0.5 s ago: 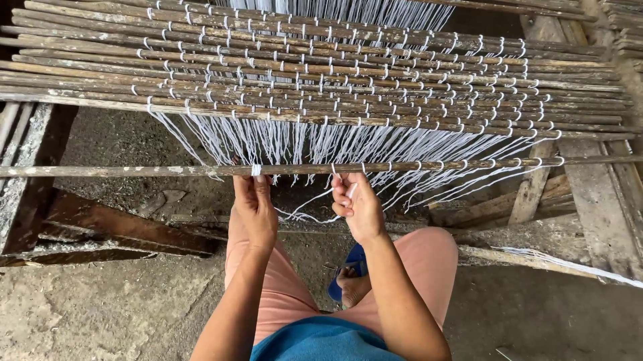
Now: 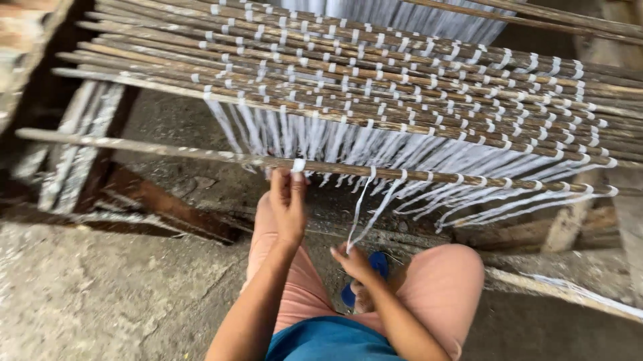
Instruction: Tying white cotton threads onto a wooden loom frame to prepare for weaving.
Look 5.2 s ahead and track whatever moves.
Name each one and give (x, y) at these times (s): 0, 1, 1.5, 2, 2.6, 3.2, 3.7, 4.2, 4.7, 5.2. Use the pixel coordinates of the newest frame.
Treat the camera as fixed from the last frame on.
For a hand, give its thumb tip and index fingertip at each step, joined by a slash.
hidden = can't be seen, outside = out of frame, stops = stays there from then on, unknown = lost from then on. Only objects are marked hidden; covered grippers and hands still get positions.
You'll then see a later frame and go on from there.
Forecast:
long wooden rod with thread loops: (362, 170) (342, 163) (340, 165) (339, 171) (338, 171) (342, 171) (341, 178) (340, 170) (339, 165) (335, 165)
bunch of white cotton threads: (298, 168) (292, 173) (289, 175) (289, 177) (289, 177) (291, 175) (288, 181) (285, 180) (257, 178) (237, 174)
left hand: (295, 175)/(298, 176) (268, 168)/(275, 169) (290, 178)/(294, 178) (286, 176)/(293, 178) (288, 174)/(298, 183) (288, 174)/(297, 179) (287, 180)/(293, 185) (280, 183)/(280, 181) (247, 172)/(252, 172) (235, 168)/(242, 179)
right hand: (329, 250)/(338, 254) (323, 173)/(320, 170) (330, 174)/(327, 177) (314, 178)/(302, 183) (333, 175)/(316, 185) (316, 216)/(309, 233) (320, 271)/(326, 276) (286, 180)/(288, 180) (294, 179)/(292, 180) (299, 177)/(295, 180)

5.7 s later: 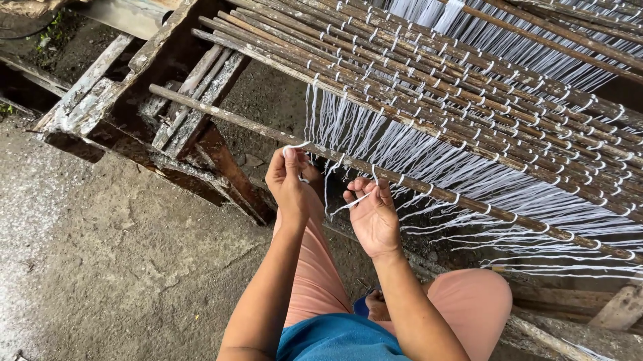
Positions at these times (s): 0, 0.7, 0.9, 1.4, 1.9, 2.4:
long wooden rod with thread loops: (390, 175) (384, 174) (385, 176) (381, 186) (407, 157) (407, 157)
bunch of white cotton threads: (294, 149) (301, 164) (298, 149) hidden hidden hidden
left hand: (289, 150)/(303, 152) (312, 172)/(289, 154) (325, 173)/(354, 160) (275, 143)/(270, 113) unknown
right hand: (376, 187)/(370, 189) (346, 219)/(339, 228) (344, 268)/(342, 262) (547, 281)/(539, 272) outside (592, 57)/(583, 45)

